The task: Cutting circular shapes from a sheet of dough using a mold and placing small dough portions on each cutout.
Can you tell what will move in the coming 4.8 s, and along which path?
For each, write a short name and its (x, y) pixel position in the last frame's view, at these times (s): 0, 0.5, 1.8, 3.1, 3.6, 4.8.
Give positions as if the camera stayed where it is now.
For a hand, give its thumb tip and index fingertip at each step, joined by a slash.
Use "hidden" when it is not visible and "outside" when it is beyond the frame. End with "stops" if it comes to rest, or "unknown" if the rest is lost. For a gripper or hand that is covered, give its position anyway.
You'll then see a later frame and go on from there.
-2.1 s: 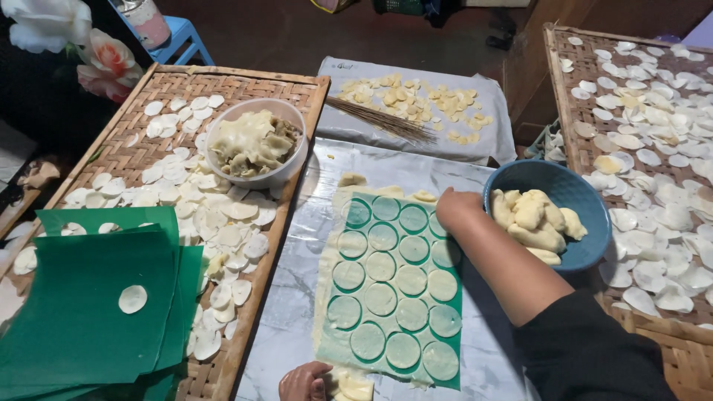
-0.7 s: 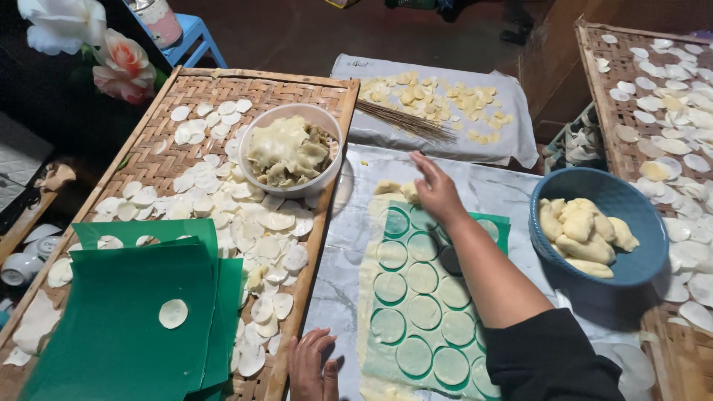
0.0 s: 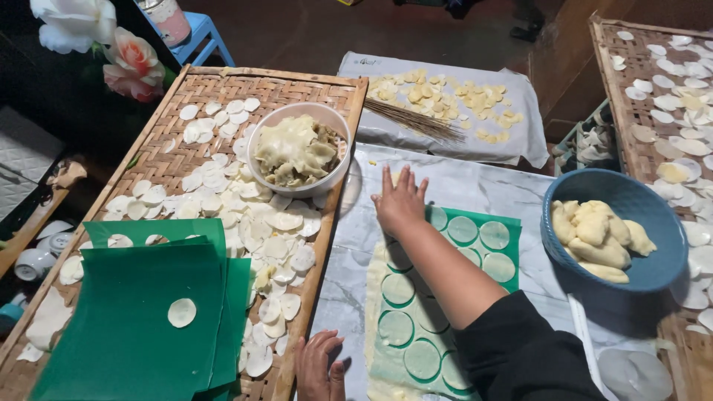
large ball of dough trimmings: (396, 178) (363, 203) hidden (357, 282) (352, 304) (352, 304)
ragged strip of excess dough: (392, 393) (392, 393) (392, 393) (392, 393) (392, 393) (378, 365)
left hand: (340, 359)/(342, 343) (338, 359)/(343, 342) (379, 238)/(378, 219) (357, 306)/(349, 275) (334, 339)/(337, 317) (371, 374)/(371, 361)
right hand: (374, 195)/(388, 166) (373, 207)/(364, 188) outside/(482, 378) (477, 399)/(466, 373) (433, 396)/(427, 381) outside

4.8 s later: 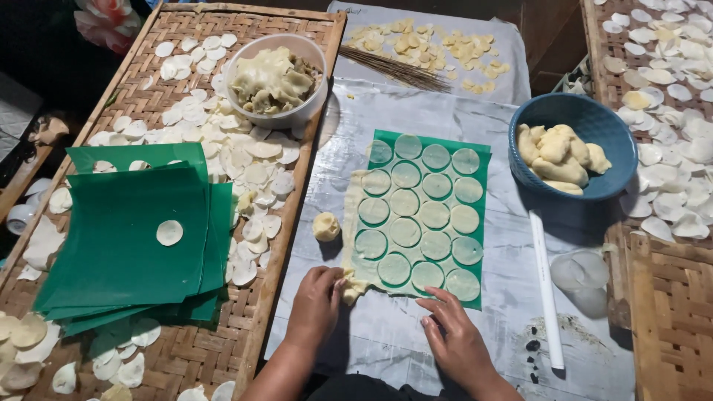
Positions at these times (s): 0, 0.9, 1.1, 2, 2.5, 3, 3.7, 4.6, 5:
ragged strip of excess dough: (353, 286) (353, 279) (350, 287) (351, 279) (329, 279) (339, 278) (330, 275) (325, 258) (312, 251)
left hand: (342, 284)/(343, 274) (349, 290)/(343, 270) (339, 280)/(342, 273) (341, 288)/(335, 264) (334, 289)/(327, 266) (330, 282)/(326, 273) (338, 283)/(324, 264) (311, 273)/(308, 262) (304, 280)/(297, 263)
right hand: (424, 323)/(420, 305) (404, 295)/(404, 289) (398, 296)/(399, 290) (374, 273)/(363, 266) (333, 277)/(328, 258) (355, 272)/(339, 258) (341, 281)/(342, 271) (350, 253)/(348, 245) (314, 269)/(297, 252)

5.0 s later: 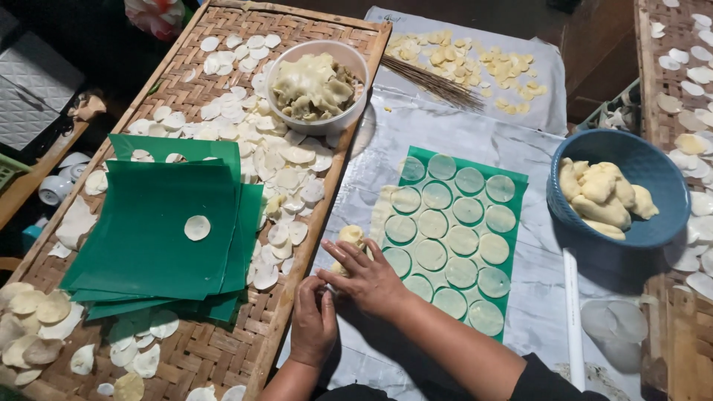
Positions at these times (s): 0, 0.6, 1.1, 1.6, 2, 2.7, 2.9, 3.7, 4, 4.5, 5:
large ball of dough trimmings: (351, 236) (362, 225) (371, 216) (365, 209) (361, 203) (367, 201) (368, 233) (370, 210) (363, 216) (367, 238) (377, 205)
right hand: (340, 287)/(325, 268) (340, 293)/(323, 255) (383, 190)/(372, 173) (334, 237)/(335, 200) (354, 186)/(353, 164) (364, 200)/(363, 182) (378, 241)/(362, 226) (376, 189)/(369, 163) (364, 229)/(358, 203) (373, 243)/(358, 226) (376, 204)/(374, 185)

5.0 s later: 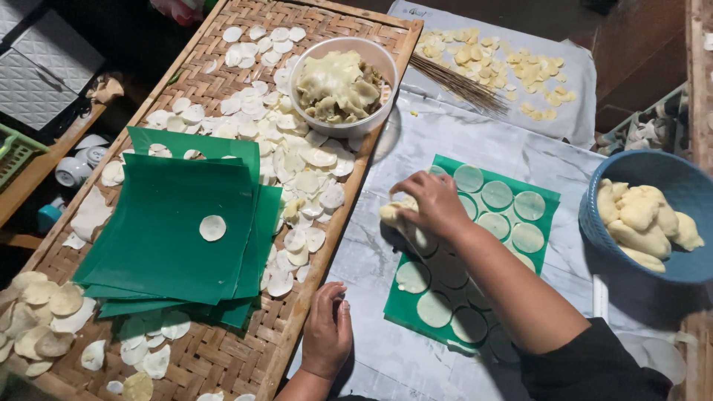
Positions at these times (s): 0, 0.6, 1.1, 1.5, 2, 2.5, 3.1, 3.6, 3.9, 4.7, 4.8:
large ball of dough trimmings: (397, 213) (402, 195) (405, 182) (393, 164) (387, 260) (345, 328) (537, 360) stops
left hand: (344, 307)/(342, 288) (347, 305)/(344, 287) (347, 307)/(345, 289) (346, 308)/(344, 290) (343, 312)/(341, 294) (329, 310)/(332, 289) (395, 305)/(387, 280) (396, 302)/(382, 272) stops
right hand: (398, 214)/(396, 193) (379, 245)/(370, 207) (404, 185)/(411, 157) (395, 168)/(397, 143) (409, 246)/(393, 233) (353, 336)/(348, 310) (575, 359)/(539, 337) (696, 249)/(694, 249) (684, 259)/(677, 262) (673, 186)/(675, 205) (662, 182)/(663, 203)

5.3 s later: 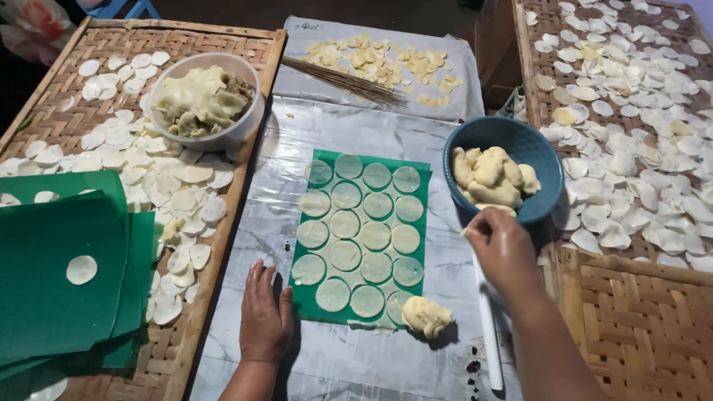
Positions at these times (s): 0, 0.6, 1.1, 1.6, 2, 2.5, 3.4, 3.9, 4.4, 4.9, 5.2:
large ball of dough trimmings: (426, 316) (435, 309) (445, 308) (442, 316) stops
white rolling pin: (488, 323) (488, 323) (501, 326) outside stops
small wad of dough scraps: hidden hidden hidden (390, 320) (380, 326) (363, 334) (403, 275) (396, 271) (405, 280) (403, 254) (393, 223)
right hand: (473, 235)/(475, 232) (430, 323)/(433, 295) (451, 319)/(453, 293) (391, 294)/(390, 287) (382, 305)/(386, 299) (370, 332)/(370, 324) (407, 271)/(409, 257) (393, 258)/(397, 254) (410, 283)/(409, 263) (405, 258)/(408, 249) (393, 223)/(398, 216)

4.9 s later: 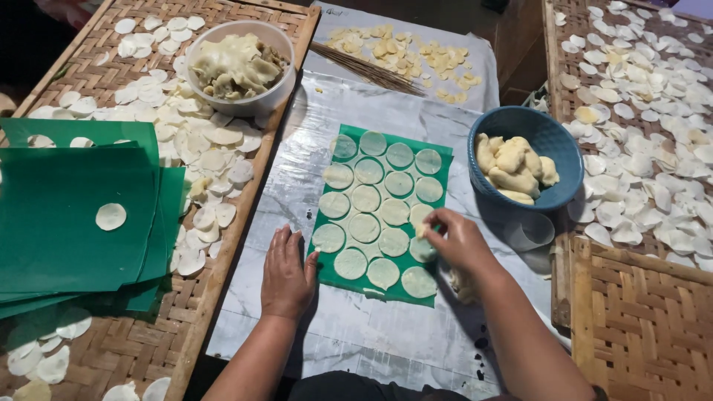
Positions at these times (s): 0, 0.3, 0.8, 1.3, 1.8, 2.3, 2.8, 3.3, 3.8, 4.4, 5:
small wad of dough scraps: (423, 231) (412, 204) (433, 166) (410, 175) (425, 167) (369, 252) (360, 231) (349, 195) (342, 215) (359, 195) (363, 196)
right hand: (425, 234)/(428, 226) (412, 203)/(417, 197) (441, 166)/(440, 162) (418, 173)/(415, 172) (432, 168)/(432, 161) (370, 252)/(371, 247) (364, 234)/(363, 229) (352, 194)/(347, 184) (345, 216)/(346, 210) (354, 200)/(367, 177) (366, 196)/(366, 193)

